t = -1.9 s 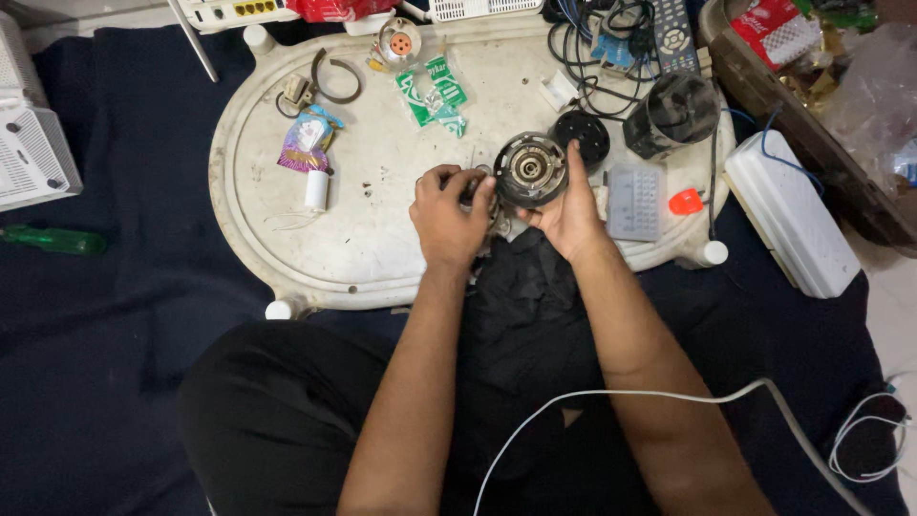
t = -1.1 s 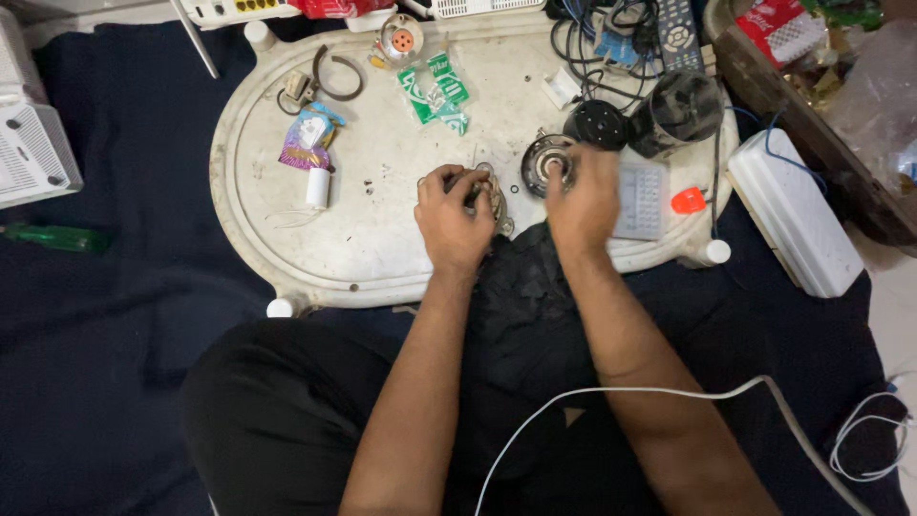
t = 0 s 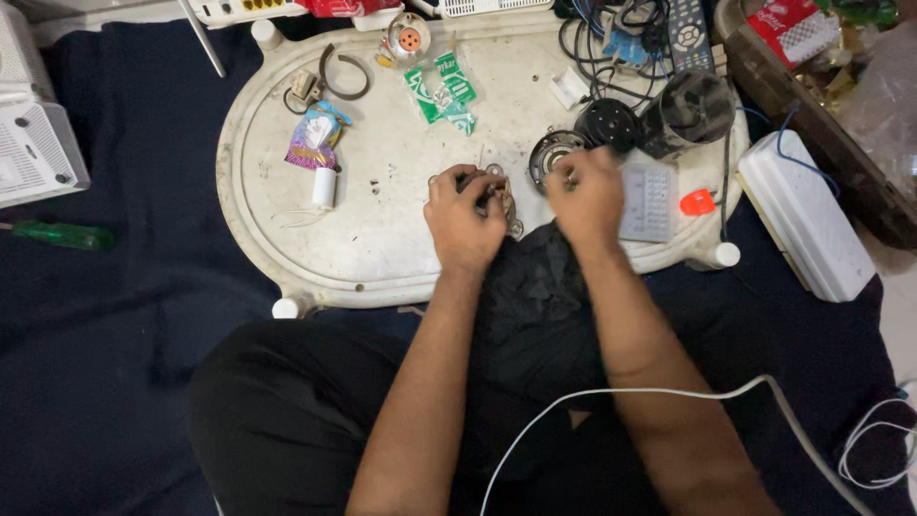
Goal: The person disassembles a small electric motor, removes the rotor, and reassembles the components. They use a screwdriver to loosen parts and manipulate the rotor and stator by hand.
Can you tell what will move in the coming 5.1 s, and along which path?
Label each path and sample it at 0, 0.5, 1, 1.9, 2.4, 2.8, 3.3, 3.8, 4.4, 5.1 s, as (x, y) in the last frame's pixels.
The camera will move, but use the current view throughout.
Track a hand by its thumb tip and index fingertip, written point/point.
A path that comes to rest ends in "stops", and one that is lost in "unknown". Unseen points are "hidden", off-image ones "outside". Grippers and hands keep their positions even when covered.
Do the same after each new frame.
black round motor end cover: (560, 161) (560, 163) (537, 170) (531, 183) (536, 181) (547, 170) stops
motor stator with copper windings and metal frame: (484, 202) (488, 198) (446, 181) (441, 189) (448, 187) (434, 188) (434, 186) (449, 175) (459, 177) (467, 178)
small dark washer: hidden hidden hidden hidden hidden (493, 187) (492, 185) (501, 172) (500, 168) hidden
left hand: (495, 199)/(498, 181) (516, 210)/(515, 197) (466, 196)/(469, 161) (467, 186)/(463, 171) (484, 191)/(453, 159) (468, 184)/(455, 169) (449, 172)/(438, 168) (417, 175)/(444, 159) (433, 179)/(469, 161) (452, 176)/(480, 157)
right hand: (557, 176)/(561, 171) (575, 178)/(579, 175) (551, 179)/(556, 173) (526, 174)/(528, 168) (515, 184)/(517, 176) (502, 189)/(502, 182) (501, 187)/(502, 180) (510, 172)/(504, 167) (509, 173)/(510, 162) (497, 177)/(506, 158)

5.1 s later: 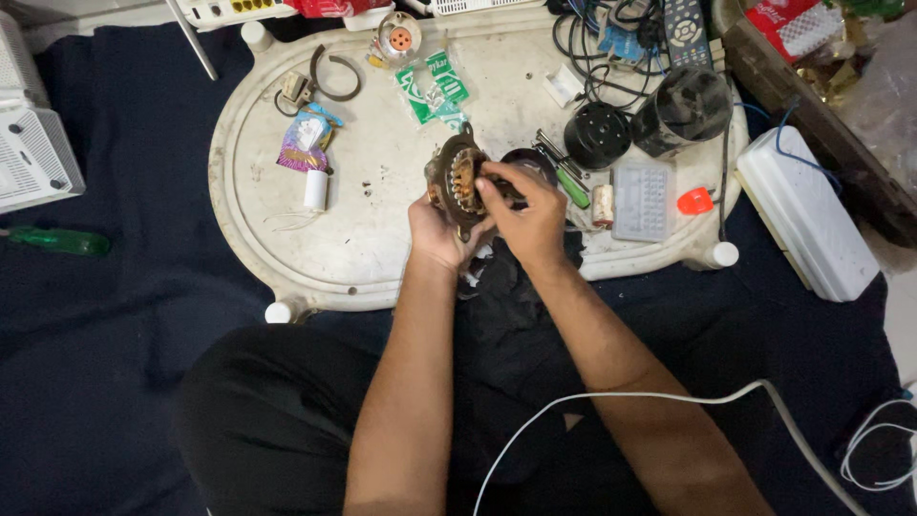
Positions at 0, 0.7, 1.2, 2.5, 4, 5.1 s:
motor stator with copper windings and metal frame: (457, 181) (456, 182) (454, 180) (474, 192) (469, 184) (471, 198)
cylindrical rotor with steel shaft: (471, 176) (466, 177) (464, 176) (487, 189) (469, 181) (474, 205)
left hand: (442, 179)/(470, 159) (435, 181)/(471, 164) (433, 175)/(466, 158) (437, 180)/(485, 164) (458, 202)/(451, 159) (455, 201)/(446, 172)
right hand: (483, 181)/(491, 162) (485, 177)/(471, 167) (485, 184)/(487, 166) (494, 207)/(494, 195) (485, 186)/(481, 180) (474, 200)/(479, 177)

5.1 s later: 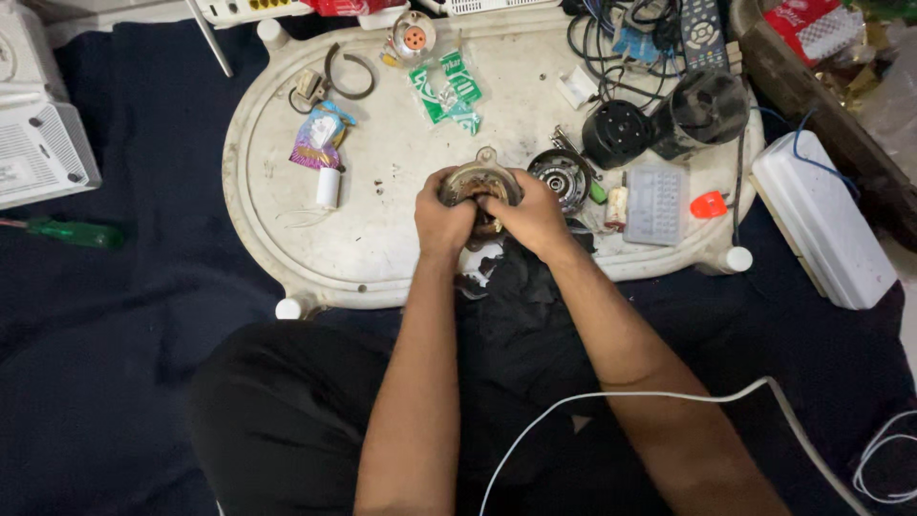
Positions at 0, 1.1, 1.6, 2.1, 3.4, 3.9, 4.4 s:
motor stator with copper windings and metal frame: (480, 198) (493, 186) (488, 193) (464, 188) (483, 198) stops
cylindrical rotor with steel shaft: (483, 205) (491, 187) (482, 191) (479, 191) (491, 188) stops
left hand: (464, 201)/(456, 171) (479, 170)/(451, 158) (462, 167)/(463, 164) (444, 179)/(478, 173) (466, 179)/(455, 175) (464, 184)/(455, 178) (469, 184)/(465, 175)
right hand: (484, 200)/(488, 177) (511, 166)/(496, 163) (510, 173)/(494, 168) (502, 182)/(504, 184) (505, 175)/(510, 170) (498, 180)/(504, 172) (494, 184)/(500, 177)

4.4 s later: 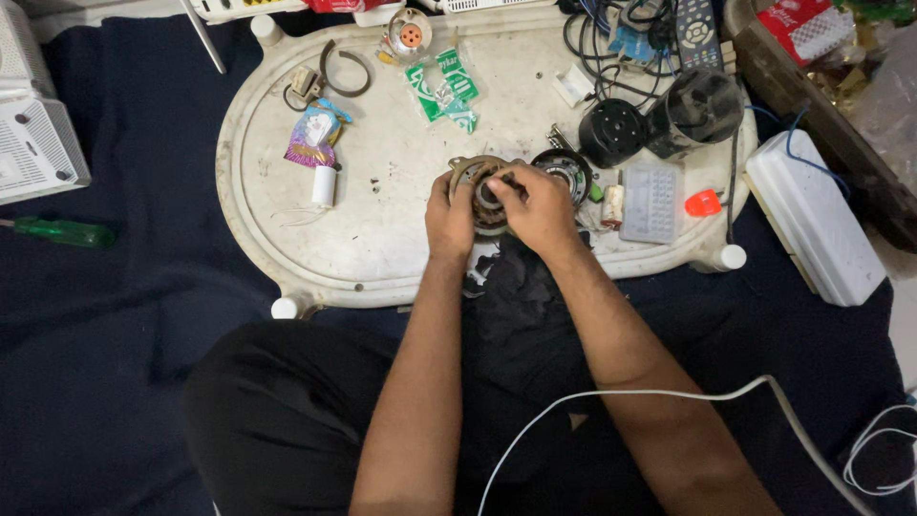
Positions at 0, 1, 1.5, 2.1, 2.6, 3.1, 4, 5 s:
black round motor end cover: (560, 178) (560, 178) (560, 178) (546, 181) (530, 184) (533, 179) (521, 178) (519, 176)
motor stator with copper windings and metal frame: (483, 195) (485, 192) (486, 194) (457, 193) stops
cylindrical rotor with steel shaft: (490, 192) (485, 192) (488, 192) (493, 179) (482, 180) (500, 163) (500, 168) (487, 171)
left hand: (466, 182)/(462, 174) (479, 191)/(457, 162) (487, 189)/(486, 171) (466, 166)/(475, 155) (466, 170)/(473, 159) (478, 156)/(482, 140) (480, 164)/(485, 150) (466, 171)/(467, 167)
right hand: (492, 182)/(498, 175) (560, 148)/(569, 136) (524, 169)/(536, 147) (559, 168)/(566, 148) (558, 184)/(565, 172) (556, 165)/(563, 148) (544, 158)/(544, 146) (540, 157)/(550, 141)

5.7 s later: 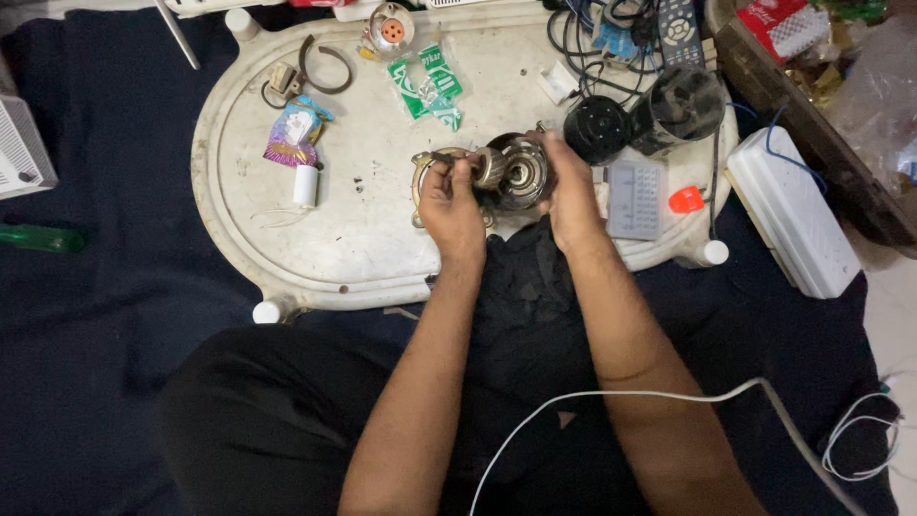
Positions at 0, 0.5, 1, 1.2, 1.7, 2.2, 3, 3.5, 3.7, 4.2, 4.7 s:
black round motor end cover: (517, 171) (518, 174) (518, 169) (534, 160) (524, 166) stops
cylindrical rotor with steel shaft: (486, 168) (493, 168) (498, 164) (485, 166) (494, 166) (496, 163) (500, 167) (508, 169) (506, 166) (519, 172) (521, 167)
left hand: (462, 162)/(464, 157) (473, 164)/(473, 162) (475, 162)/(476, 157) (462, 161)/(464, 158) (469, 167)/(469, 159) (472, 161)/(472, 157) (486, 167)/(481, 157) (493, 168)/(485, 158) (497, 170)/(488, 159) (525, 188)/(521, 159) (535, 189)/(511, 149)
right hand: (551, 142)/(531, 144) (559, 145)/(506, 147) (558, 140)/(518, 129) (533, 148)/(534, 120) (555, 141)/(526, 138) (560, 138)/(526, 136) (551, 138)/(515, 141) (557, 136)/(507, 144) (554, 136)/(516, 134) (564, 139)/(522, 145) (568, 138)/(522, 141)

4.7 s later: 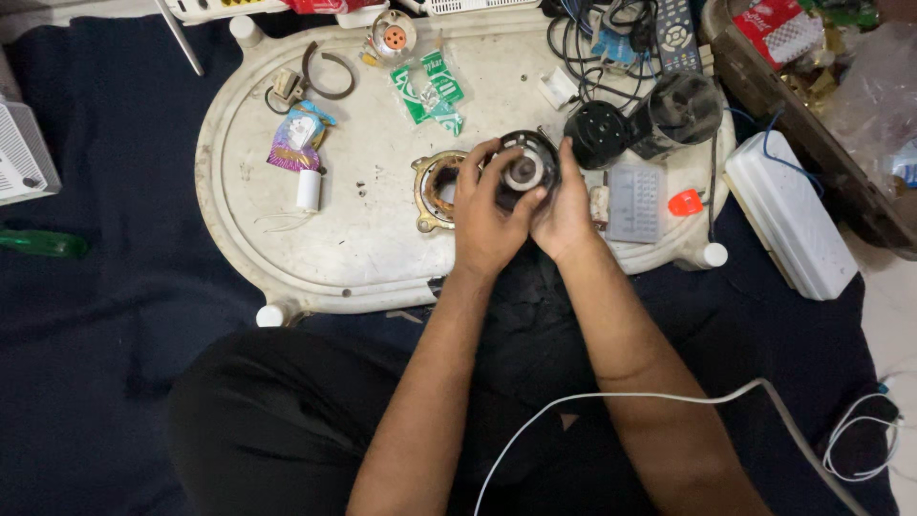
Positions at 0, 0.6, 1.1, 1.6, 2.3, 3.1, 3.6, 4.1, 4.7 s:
black round motor end cover: (523, 171) (499, 151) (481, 166) (496, 177) (507, 147) (492, 174) (507, 171) (506, 170) (510, 177)
cylindrical rotor with steel shaft: (523, 171) (483, 148) (485, 164) (487, 179) (494, 176) (502, 172) (510, 166) (511, 169) (514, 174)
left hand: (538, 193)/(513, 153) (470, 152)/(472, 135) (436, 161)/(492, 144) (443, 151)/(516, 168) (501, 156)/(473, 123) (455, 161)/(490, 157) (489, 156)/(514, 165) stops
right hand: (569, 142)/(524, 145) (516, 170)/(515, 149) (516, 164)/(535, 121) (546, 151)/(512, 147) (523, 176)/(518, 164) (524, 196)/(522, 157) (528, 164)/(535, 135) (523, 173)/(531, 154) (517, 177)/(526, 156)

